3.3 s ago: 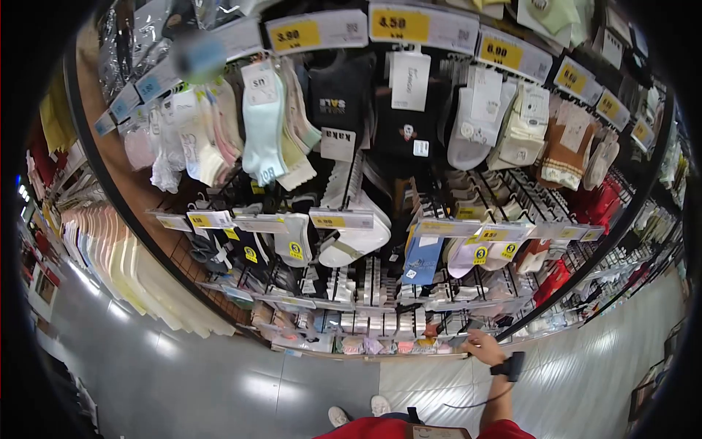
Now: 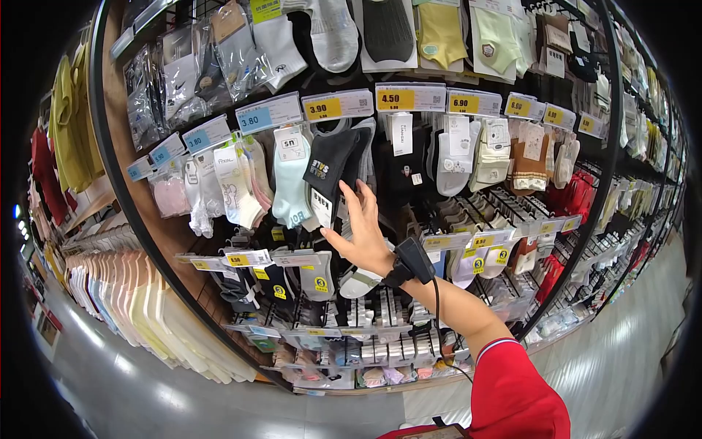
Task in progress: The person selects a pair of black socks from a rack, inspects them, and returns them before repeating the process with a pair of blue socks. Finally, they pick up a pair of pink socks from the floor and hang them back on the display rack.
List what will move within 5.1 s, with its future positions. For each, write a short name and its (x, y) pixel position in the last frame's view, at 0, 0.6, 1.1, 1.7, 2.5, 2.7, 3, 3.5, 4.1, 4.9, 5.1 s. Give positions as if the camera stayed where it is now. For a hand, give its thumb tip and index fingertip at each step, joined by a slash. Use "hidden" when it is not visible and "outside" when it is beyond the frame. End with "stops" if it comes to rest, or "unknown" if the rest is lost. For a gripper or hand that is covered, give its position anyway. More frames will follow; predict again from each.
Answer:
dark gray SALE socks with kaka label: (328, 169) (341, 170) (345, 168) (337, 339) (362, 385) (364, 384) (365, 385) (358, 383) (348, 384) (364, 382) (354, 385)
right hand: (329, 231)/(347, 185) (361, 169)/(366, 170) (356, 163)/(359, 162) (345, 332)/(342, 307) (359, 382)/(353, 371) (364, 373)/(358, 372) (366, 372)/(359, 374) (365, 375)/(359, 358) (362, 383)/(355, 371) (367, 408)/(364, 402) (362, 419)/(352, 402)

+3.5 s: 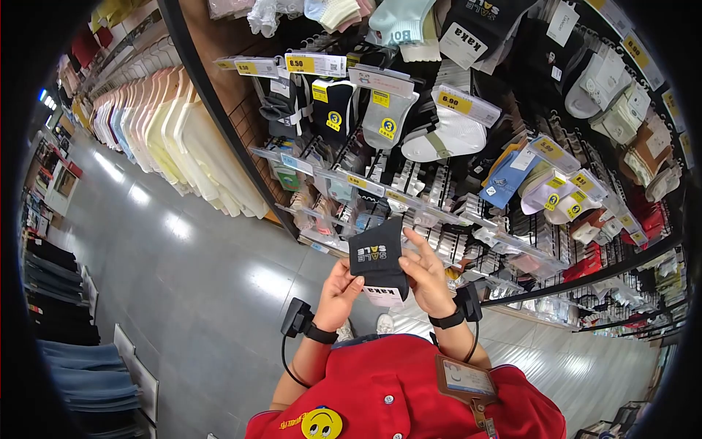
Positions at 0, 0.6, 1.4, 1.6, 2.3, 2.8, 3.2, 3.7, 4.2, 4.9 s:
dark gray SALE socks with kaka label: (378, 259) (368, 255) (388, 260) (380, 261) (350, 257) (356, 252) (375, 261) (398, 278) (400, 278) (393, 276)
left hand: (362, 279)/(361, 262) (360, 268)/(358, 251) (372, 274)/(383, 278) (368, 273)/(375, 267) (348, 280)/(351, 253) (372, 280)/(357, 250) (368, 271)/(367, 260) (366, 274)/(369, 265) (364, 274)/(369, 266) (355, 272)/(347, 250)
right hand: (406, 258)/(404, 233) (396, 266)/(393, 247) (385, 298)/(384, 289) (380, 314)/(377, 287) (372, 314)/(374, 277) (380, 283)/(384, 275) (394, 268)/(392, 270) (415, 261)/(400, 259) (418, 259)/(405, 262) (424, 256)/(405, 260)

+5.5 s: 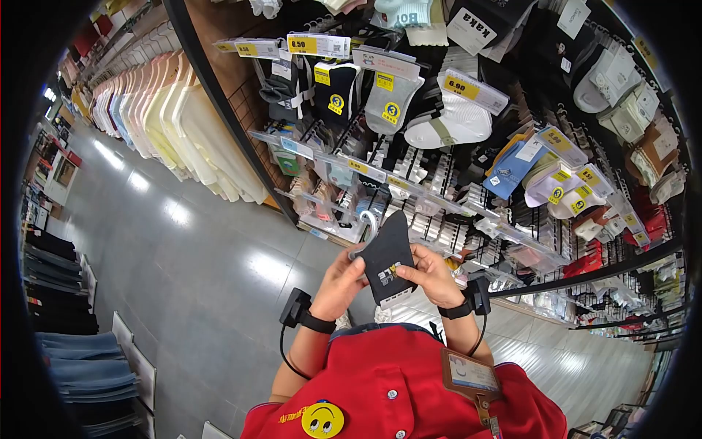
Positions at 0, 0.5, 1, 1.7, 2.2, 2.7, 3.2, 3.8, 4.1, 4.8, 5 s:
dark gray SALE socks with kaka label: (387, 262) (370, 259) (373, 275) (369, 244) (368, 255) (373, 257) (359, 264) (327, 256) (326, 270) (316, 275) (316, 275)
dark gray SALE socks with kaka label: (484, 14) (484, 14) (484, 14) (484, 14) (484, 14) (484, 14) (484, 14) (484, 14) (484, 14) outside outside
left hand: (360, 258)/(363, 245) (359, 257)/(367, 255) (376, 272)/(374, 260) (371, 270)/(361, 258) (353, 254)/(357, 256) (354, 257)/(349, 274) (337, 256)/(330, 269) (320, 258)/(321, 242) (314, 270)/(324, 269) (308, 279)/(312, 273) (305, 277)/(314, 273)
right hand: (398, 270)/(394, 256) (387, 279)/(387, 265) (394, 261)/(393, 258) (401, 253)/(394, 250) (385, 276)/(379, 253) (394, 275)/(387, 247) (400, 260)/(400, 230) (439, 208)/(440, 179) (506, 54)/(530, 39) (437, 22)/outside (454, 24)/(495, 8)

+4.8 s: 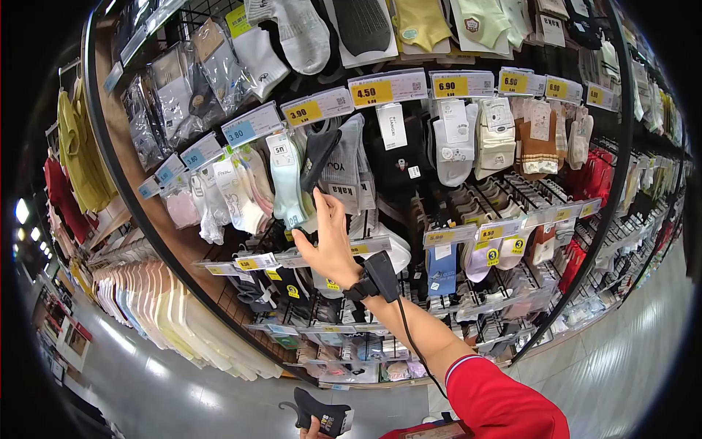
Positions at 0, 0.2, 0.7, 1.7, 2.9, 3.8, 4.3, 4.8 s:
dark gray SALE socks with kaka label: (322, 415) (322, 415) (327, 416) (334, 417) (332, 415) (332, 415) (327, 413) (316, 401)
dark gray SALE socks with kaka label: (318, 158) (320, 157) (323, 165) (319, 163) (321, 161) (334, 167) (340, 162) (338, 157)
left hand: (317, 418)/(320, 414) (313, 418)/(320, 414) (325, 420)/(325, 414) (325, 418)/(334, 416) (322, 417)/(330, 414) (324, 418)/(331, 413) (320, 415)/(321, 406) (307, 410)/(308, 395)
right hand: (300, 232)/(321, 190) (311, 225)/(329, 191) (338, 200)/(365, 179) (315, 229)/(333, 194) (314, 237)/(330, 198) (327, 226)/(353, 190) (341, 197)/(364, 168) (336, 209)/(348, 177)

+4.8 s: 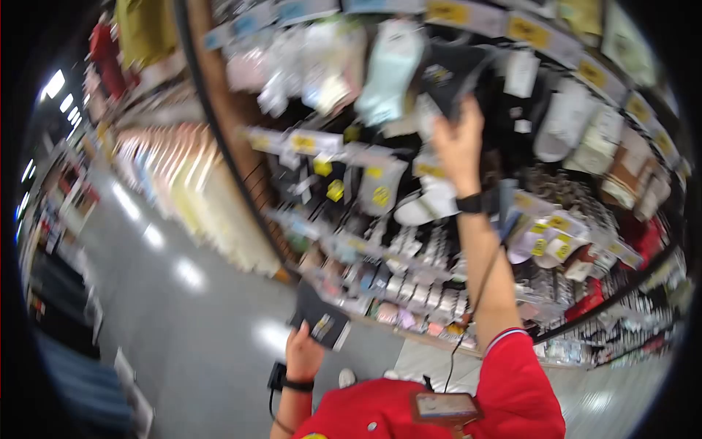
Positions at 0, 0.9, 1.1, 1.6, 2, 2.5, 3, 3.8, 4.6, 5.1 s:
dark gray SALE socks with kaka label: (319, 317) (329, 332) (330, 332) (324, 333) (325, 333) (326, 334) (324, 336) (338, 327) hidden hidden
dark gray SALE socks with kaka label: (450, 75) (434, 82) (436, 80) (436, 79) (433, 77) (432, 77) (441, 81) (450, 83) stops
left hand: (306, 324)/(313, 307) (314, 334)/(328, 331) (312, 332)/(329, 328) (305, 335)/(322, 333) (308, 334)/(324, 329) (308, 335)/(324, 330) (307, 338)/(322, 332) (324, 329)/(337, 325) unknown
right hand: (435, 120)/(460, 96) (447, 118)/(468, 101) (455, 114)/(470, 102) (448, 112)/(464, 102) (440, 111)/(461, 100) (436, 112)/(457, 99) (434, 142)/(459, 115) (535, 157)/(526, 119) unknown

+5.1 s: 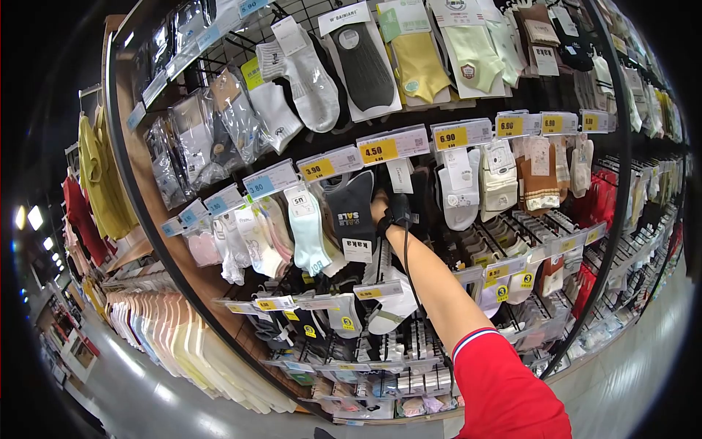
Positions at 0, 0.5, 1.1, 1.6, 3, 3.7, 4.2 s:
dark gray SALE socks with kaka label: hidden outside outside outside outside outside (374, 438)

